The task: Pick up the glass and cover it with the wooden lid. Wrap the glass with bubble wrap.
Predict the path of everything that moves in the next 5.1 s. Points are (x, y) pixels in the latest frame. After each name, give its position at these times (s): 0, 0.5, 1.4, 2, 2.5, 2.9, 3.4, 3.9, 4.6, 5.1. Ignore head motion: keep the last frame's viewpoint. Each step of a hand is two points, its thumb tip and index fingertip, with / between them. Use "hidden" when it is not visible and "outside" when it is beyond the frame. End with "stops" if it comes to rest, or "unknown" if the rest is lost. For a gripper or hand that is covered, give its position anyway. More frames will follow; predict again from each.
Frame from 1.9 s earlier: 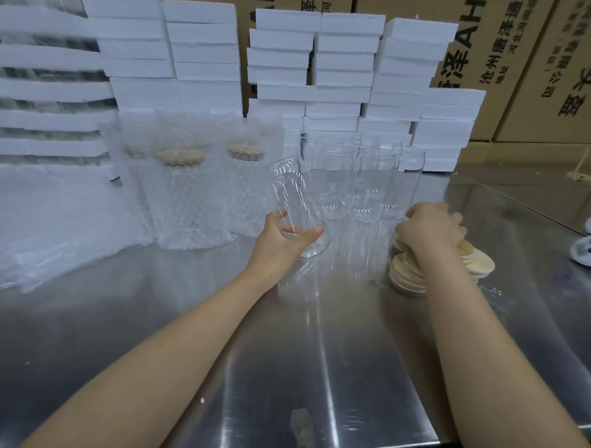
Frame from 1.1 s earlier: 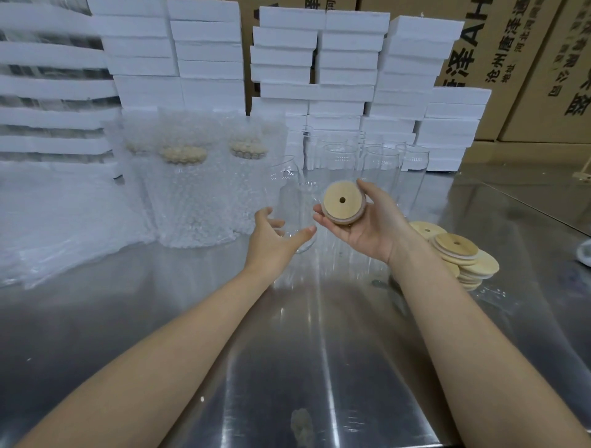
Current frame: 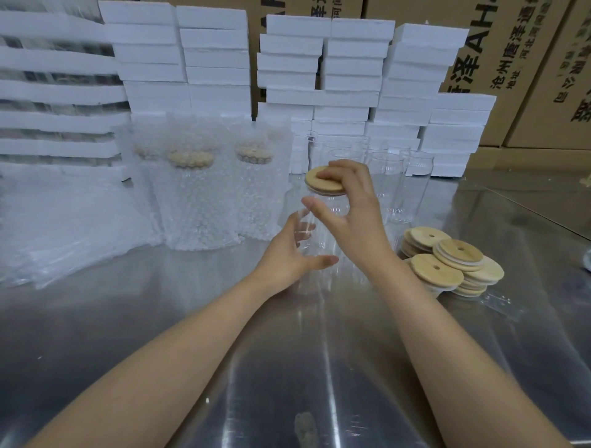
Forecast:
clear drinking glass: (322, 224) (324, 223) (319, 225) (318, 223) (331, 222) (336, 221) (356, 201) (358, 201) (328, 225) (319, 208)
round wooden lid: (327, 180) (328, 176) (323, 178) (322, 177) (336, 177) (342, 176) (390, 160) (396, 167) (345, 172) (359, 179)
bubble wrap pouch: (74, 222) (74, 222) (37, 241) (234, 223) (263, 239) (250, 234) (227, 209) (283, 241) (290, 252) (279, 229)
left hand: (340, 256)/(309, 208) (309, 239)/(304, 199) (78, 181)/(83, 182) (250, 157)/(250, 184) (229, 203)/(230, 213) (206, 201)/(201, 184) (184, 166)/(177, 149) (291, 264)/(302, 229) (286, 232)/(286, 244) (281, 211)/(282, 205)
right hand: (308, 196)/(318, 178) (311, 193)/(321, 171) (303, 213)/(328, 170) (298, 218)/(335, 163) (311, 213)/(349, 163) (314, 210)/(352, 167) (353, 175)/(406, 156) (384, 168)/(399, 170) (324, 197)/(353, 171) (310, 200)/(366, 183)

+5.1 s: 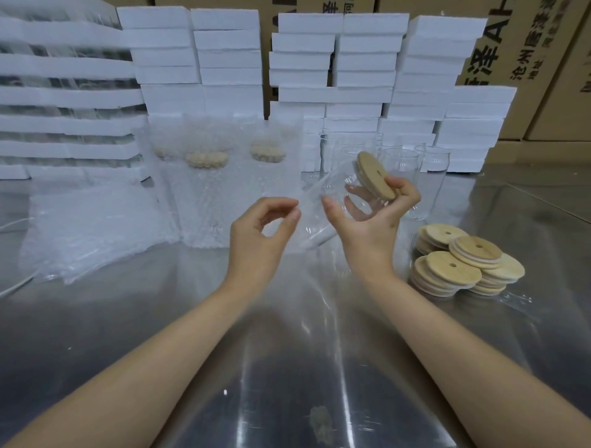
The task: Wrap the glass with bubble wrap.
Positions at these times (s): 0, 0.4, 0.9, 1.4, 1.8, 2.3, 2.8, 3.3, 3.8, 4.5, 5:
clear drinking glass: (334, 205) (342, 203) (342, 220) (324, 206) (277, 221) (282, 211) (289, 227) (303, 241) (302, 241) (343, 210) (296, 210)
round wooden lid: (375, 176) (396, 183) (380, 205) (376, 198) (335, 215) (308, 185) (292, 181) (302, 192) (304, 189) (372, 163) (299, 155)
bubble wrap pouch: (295, 226) (291, 218) (272, 220) (304, 206) (258, 218) (282, 206) (291, 220) (304, 229) (303, 227) (347, 193) (295, 194)
left hand: (297, 209)/(298, 203) (313, 238)/(299, 184) (341, 257)/(343, 184) (284, 245)/(289, 179) (283, 262)/(309, 190) (322, 223)/(256, 142) (317, 226)/(263, 162) (310, 239)/(296, 191) (290, 212)/(286, 191) (265, 213)/(279, 229) (309, 222)/(276, 168)
right hand: (325, 197)/(382, 180) (352, 181)/(396, 192) (356, 187)/(381, 211) (351, 184)/(365, 196) (323, 207)/(317, 213) (297, 229)/(305, 198) (352, 174)/(356, 150) (356, 170)/(354, 152) (315, 223)/(317, 183) (352, 183)/(350, 160) (353, 176)/(317, 188)

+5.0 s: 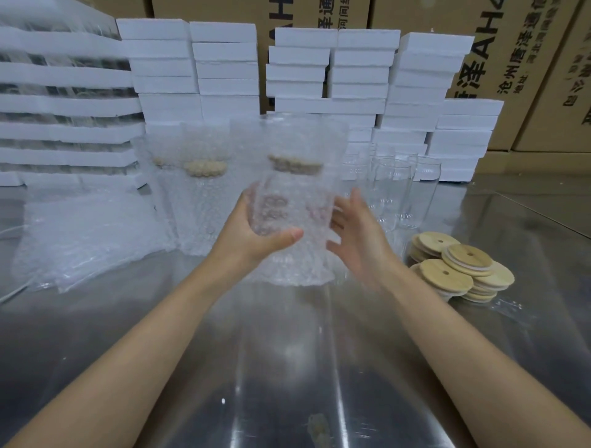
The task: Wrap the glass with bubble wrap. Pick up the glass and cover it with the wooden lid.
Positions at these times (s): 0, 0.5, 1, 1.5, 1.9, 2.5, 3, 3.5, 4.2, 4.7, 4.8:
clear drinking glass: (292, 219) (277, 217) (302, 238) (299, 240) (344, 216) (306, 199) (295, 180) (300, 184) stops
round wooden lid: (295, 165) (277, 165) (306, 190) (300, 193) (353, 175) (310, 162) (300, 152) stops
bubble wrap pouch: (291, 203) (280, 198) (304, 223) (300, 228) (341, 201) (306, 191) (295, 177) (302, 177) stops
clear drinking glass: (347, 187) (347, 187) (347, 187) (347, 187) (347, 187) (347, 187) (347, 187) (347, 187) (347, 187) (340, 193) (337, 195)
left hand: (305, 230)/(272, 177) (302, 230)/(274, 194) (257, 194)/(255, 191) (263, 215)/(274, 208) (283, 224)/(292, 224) (280, 233)/(270, 216) (283, 235)/(279, 215) (283, 234)/(291, 225) (284, 243)/(298, 238) (286, 239)/(296, 234) (287, 234)/(293, 234)
right hand: (347, 185)/(312, 197) (313, 238)/(320, 252) (346, 212)/(327, 230) (306, 228)/(319, 205) (313, 225)/(369, 194) (290, 204)/(334, 173) (284, 191)/(320, 167) (297, 193)/(319, 174) (336, 204)/(368, 190) (318, 211)/(363, 194) (312, 216)/(351, 201)

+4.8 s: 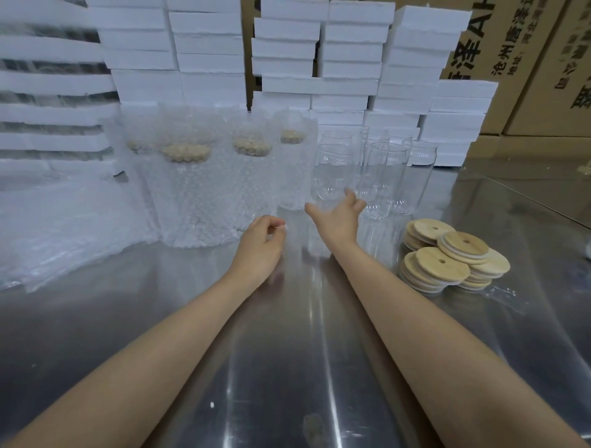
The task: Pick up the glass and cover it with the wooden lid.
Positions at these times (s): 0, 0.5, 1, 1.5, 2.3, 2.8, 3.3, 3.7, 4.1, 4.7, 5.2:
clear drinking glass: (332, 181) (319, 201) (309, 197) (313, 200) (329, 200) (314, 193) (314, 202) (291, 228) (300, 199) (321, 205) (314, 206)
left hand: (278, 223)/(285, 223) (298, 196)/(303, 202) (288, 195)/(302, 203) (291, 202)/(324, 227) (327, 234)/(285, 191) (266, 193)/(297, 217) (261, 198)/(300, 218) (258, 202)/(290, 217) (260, 206)/(283, 213) (330, 235)/(301, 175) (335, 238)/(288, 166)
right hand: (305, 204)/(345, 188) (298, 217)/(313, 208) (309, 200)/(305, 205) (323, 200)/(291, 196) (334, 191)/(315, 199) (310, 207)/(305, 189) (284, 245)/(309, 193) (275, 248)/(300, 189) (275, 244)/(303, 190) (349, 186)/(298, 204) (341, 191)/(285, 208)

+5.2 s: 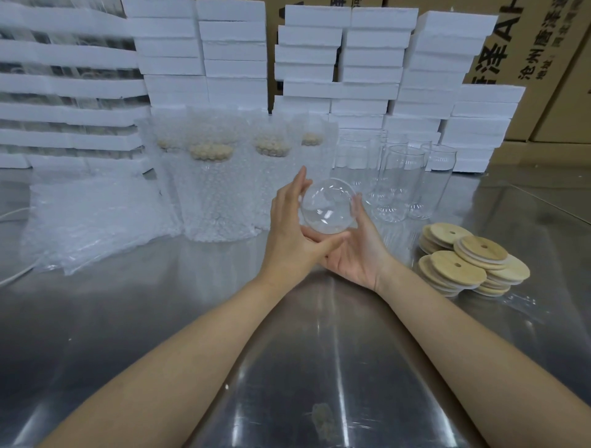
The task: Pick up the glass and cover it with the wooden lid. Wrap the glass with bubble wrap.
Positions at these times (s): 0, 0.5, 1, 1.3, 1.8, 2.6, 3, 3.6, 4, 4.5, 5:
clear drinking glass: (329, 206) (328, 195) (322, 203) (308, 210) (317, 216) (325, 212) (347, 223) (350, 222) (346, 218) (326, 220) (321, 219)
round wooden lid: (451, 232) (451, 232) (451, 232) (451, 232) (454, 235) (374, 192) (394, 165) (363, 172) (363, 171) (324, 174) (314, 173)
bubble wrap pouch: (98, 219) (98, 219) (98, 219) (98, 219) (98, 219) (98, 219) (98, 219) (98, 219) (98, 219) (98, 219) (67, 223)
left hand: (348, 236)/(305, 167) (295, 196)/(301, 210) (339, 235)/(301, 194) (334, 236)/(293, 204) (339, 244)/(300, 205) (342, 240)/(306, 203) (353, 254)/(330, 207) (354, 258)/(333, 207) (349, 251)/(325, 205) (154, 197)/(144, 193) (132, 189)/(132, 196)
right hand: (355, 192)/(301, 208) (337, 200)/(355, 186) (320, 201)/(343, 162) (405, 213)/(408, 205) (416, 237)/(409, 224) (377, 187)/(376, 184) (394, 170)/(405, 150) (341, 188)/(361, 162) (335, 203)/(375, 162) (308, 236)/(348, 175) (302, 236)/(339, 180)

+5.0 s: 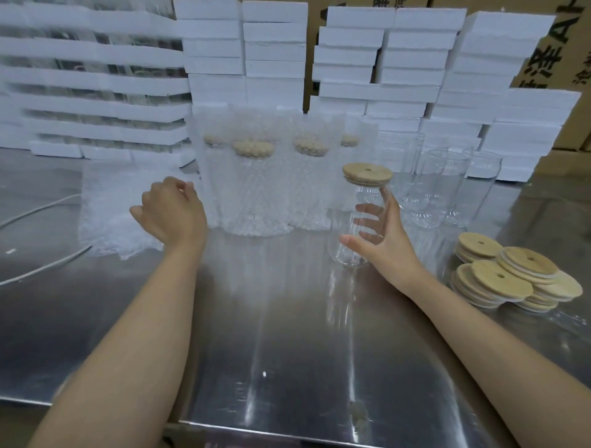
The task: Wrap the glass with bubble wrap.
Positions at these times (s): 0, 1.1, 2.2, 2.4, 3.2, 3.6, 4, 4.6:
clear drinking glass: (357, 220) (390, 212) (420, 202) (421, 189) (403, 199) (413, 201) (373, 201) (387, 196)
round wooden lid: (367, 173) (405, 169) (463, 176) (471, 164) (462, 165) (472, 175) (425, 182) (452, 177)
bubble wrap pouch: (125, 208) (316, 228) (349, 233) (357, 229) (361, 225) (367, 223) (351, 219) (360, 210)
left hand: (178, 181)/(177, 187) (289, 197)/(282, 193) (331, 231)/(330, 202) (327, 219)/(336, 213) (332, 201)/(337, 216) (378, 226)/(369, 205) (365, 237)/(356, 169) (364, 240)/(336, 177)
right hand: (339, 235)/(377, 181) (366, 220)/(420, 184) (411, 189)/(474, 193) (429, 173)/(433, 170) (380, 193)/(440, 182) (390, 191)/(447, 185) (386, 194)/(393, 195) (414, 177)/(431, 180)

